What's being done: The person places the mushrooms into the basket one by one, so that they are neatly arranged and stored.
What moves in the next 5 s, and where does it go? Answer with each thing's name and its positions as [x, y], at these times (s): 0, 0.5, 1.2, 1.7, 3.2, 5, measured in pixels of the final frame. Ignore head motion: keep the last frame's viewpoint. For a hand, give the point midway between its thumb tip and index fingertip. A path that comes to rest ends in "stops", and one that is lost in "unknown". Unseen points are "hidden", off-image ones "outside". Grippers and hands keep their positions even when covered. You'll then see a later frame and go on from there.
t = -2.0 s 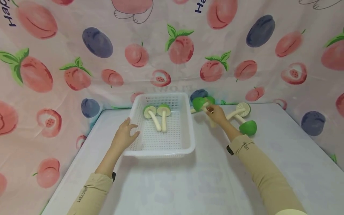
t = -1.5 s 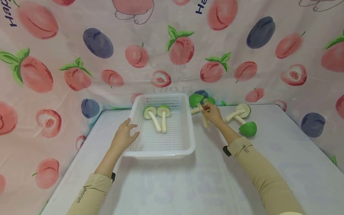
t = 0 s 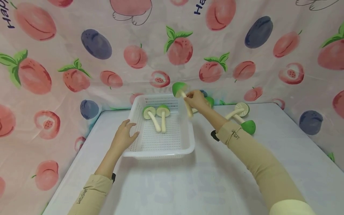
green-capped toy mushroom: [183, 95] [180, 90] [174, 89] [172, 98] [174, 111] [175, 116]
right hand: [186, 97] [184, 92] [176, 93] [176, 100] [176, 113] [160, 111]

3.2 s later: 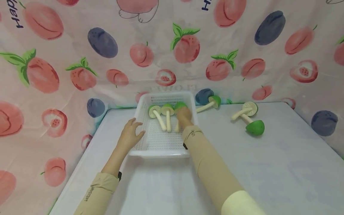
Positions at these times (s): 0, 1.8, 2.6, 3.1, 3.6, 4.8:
right hand: [182, 111] [166, 110] [163, 102] [175, 101] [194, 101] [228, 106]

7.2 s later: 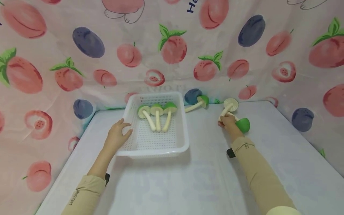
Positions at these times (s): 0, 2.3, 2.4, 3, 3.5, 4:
green-capped toy mushroom: [228, 107] [203, 103] [201, 104] [187, 105] [174, 106] [159, 108]
right hand: [221, 116] [205, 117] [204, 117] [191, 119] [179, 119] [167, 120]

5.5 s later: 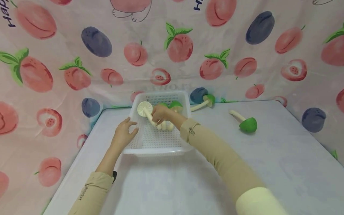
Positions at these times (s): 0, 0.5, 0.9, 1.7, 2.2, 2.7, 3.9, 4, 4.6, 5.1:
green-capped toy mushroom: [147, 113] [147, 117] [148, 121] stops
right hand: [153, 121] [154, 127] [156, 132] [154, 134] [154, 133] [152, 128] [155, 103] [159, 101] [173, 98] [193, 101]

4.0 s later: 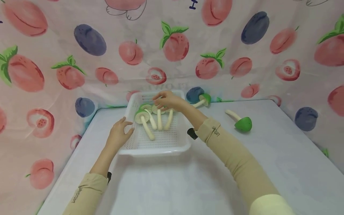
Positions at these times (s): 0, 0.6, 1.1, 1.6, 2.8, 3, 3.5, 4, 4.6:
green-capped toy mushroom: [241, 122] [241, 122] [241, 122] [241, 122] [245, 121] [246, 120] [247, 122] [243, 119] [227, 119]
right hand: [154, 101] [169, 97] [189, 100] [209, 103] [243, 117] [246, 118] [248, 123] [243, 119] [227, 119]

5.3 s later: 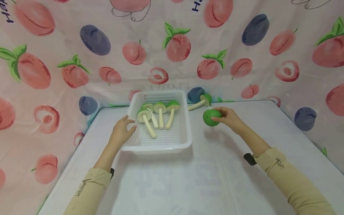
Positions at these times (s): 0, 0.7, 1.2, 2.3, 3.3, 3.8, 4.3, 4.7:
green-capped toy mushroom: [212, 116] [201, 113] [188, 112] [166, 120] [160, 127] stops
right hand: [212, 114] [202, 112] [190, 110] [166, 121] [158, 124] [159, 124] [161, 123] [163, 119]

